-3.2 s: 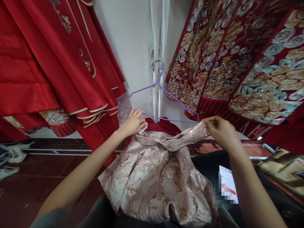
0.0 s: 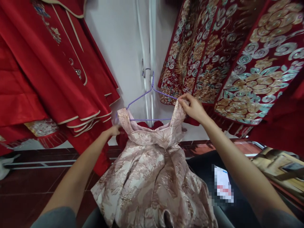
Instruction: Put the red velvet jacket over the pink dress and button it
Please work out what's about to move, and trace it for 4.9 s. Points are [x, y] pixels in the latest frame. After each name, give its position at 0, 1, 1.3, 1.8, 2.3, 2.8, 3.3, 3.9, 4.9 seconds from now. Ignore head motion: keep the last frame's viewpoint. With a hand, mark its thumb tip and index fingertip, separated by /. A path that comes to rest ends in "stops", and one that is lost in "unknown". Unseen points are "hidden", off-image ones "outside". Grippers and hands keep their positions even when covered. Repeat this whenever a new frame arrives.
pink brocade dress: [153, 172] [147, 188] stops
red velvet jacket: hidden [133, 101] [142, 105] [152, 109] [152, 114] [155, 115] [154, 118] stops
purple wire hanger: [152, 104] [151, 91] stops

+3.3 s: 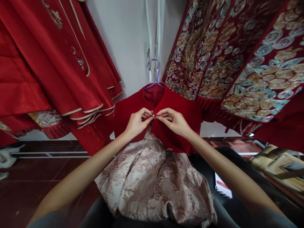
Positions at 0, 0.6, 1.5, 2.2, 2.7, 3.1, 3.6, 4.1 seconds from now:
left hand: [153, 118]/[152, 116] [152, 120]/[153, 117] [155, 119]/[156, 119] [151, 124]/[157, 120] [154, 130]/[155, 128] [137, 131]/[136, 129] [138, 132]/[137, 128] [139, 130]/[138, 127]
right hand: [159, 118]/[157, 116] [159, 116]/[155, 114] [157, 118]/[158, 111] [172, 136]/[171, 128] [142, 132]/[141, 126] [145, 131]/[143, 126] [143, 129]/[140, 127] [141, 127]/[140, 126]

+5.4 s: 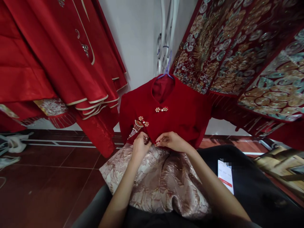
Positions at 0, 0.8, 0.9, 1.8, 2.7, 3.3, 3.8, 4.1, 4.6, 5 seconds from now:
left hand: [149, 141]/[148, 139] [150, 140]/[149, 136] [151, 139]/[149, 137] [146, 140]/[147, 137] [149, 140]/[149, 140] [149, 141]/[151, 140] [144, 128]/[144, 127] [145, 122]/[146, 121] [151, 119]/[153, 119] [163, 112]/[161, 110]
right hand: [158, 144]/[156, 142] [154, 137]/[151, 135] [154, 137]/[150, 136] [159, 131]/[157, 129] [154, 141]/[152, 139] [154, 140]/[152, 139] [159, 146]/[157, 142] [167, 144]/[164, 140] [168, 151]/[165, 147] [180, 157]/[173, 154]

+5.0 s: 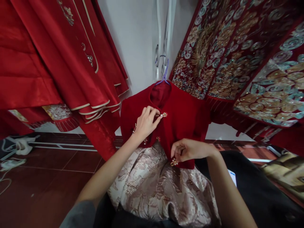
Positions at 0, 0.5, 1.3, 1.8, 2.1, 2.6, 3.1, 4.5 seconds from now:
pink brocade dress: [161, 182] [161, 182] [161, 182] [161, 182] [161, 182] [158, 171] [158, 169] [157, 173]
red velvet jacket: [165, 119] [166, 120] [164, 106] [167, 103] [166, 102] [131, 131] stops
left hand: [161, 117]/[160, 114] [164, 117]/[163, 116] [147, 118]/[148, 115] [143, 123]/[141, 125] [130, 109]/[129, 113] [132, 102]/[134, 94] [127, 101]/[125, 105] [145, 119]/[144, 120]
right hand: [178, 162]/[171, 158] [179, 155]/[173, 152] [166, 121]/[177, 111] [187, 117]/[193, 105] [192, 105]/[201, 97] [194, 100]/[197, 98] [206, 98]/[203, 98] [208, 106]/[207, 107]

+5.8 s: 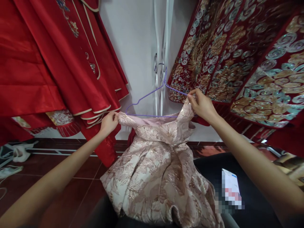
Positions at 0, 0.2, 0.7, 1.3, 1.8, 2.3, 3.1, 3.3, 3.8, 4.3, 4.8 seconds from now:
pink brocade dress: [161, 170] [161, 170] [161, 169] [160, 163] [162, 166] [165, 163] [160, 166] stops
red velvet jacket: [132, 136] [132, 136] [132, 136] [132, 136] [132, 136] [136, 123] [146, 90] [146, 81] [157, 91] [163, 101] [165, 110]
left hand: [117, 115]/[119, 116] [121, 107]/[122, 108] [136, 101]/[137, 103] [137, 126]/[136, 121] [130, 93]/[130, 95] unknown
right hand: [189, 96]/[188, 96] [189, 96]/[188, 95] [193, 102]/[190, 96] [193, 95]/[194, 90] [188, 100]/[190, 93] [193, 96]/[194, 91] [186, 104]/[185, 108] [176, 107]/[178, 106] [198, 79]/[197, 78] [194, 69]/[204, 71] [233, 102]/[230, 100]

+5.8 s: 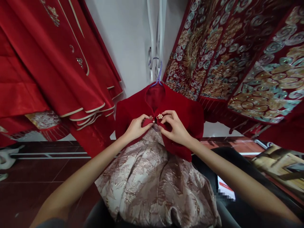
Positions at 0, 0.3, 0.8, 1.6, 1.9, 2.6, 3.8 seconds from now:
left hand: [152, 123]/[151, 121] [152, 121]/[150, 119] [152, 121]/[154, 118] [156, 120]/[156, 120] [156, 120]/[156, 121] [158, 120]/[157, 122] [156, 137]/[154, 135]
right hand: [161, 127]/[161, 124] [163, 122]/[159, 116] [160, 120]/[157, 118] [158, 119]/[161, 110] [158, 119]/[160, 109] [160, 120]/[157, 108] [151, 136]/[145, 130]

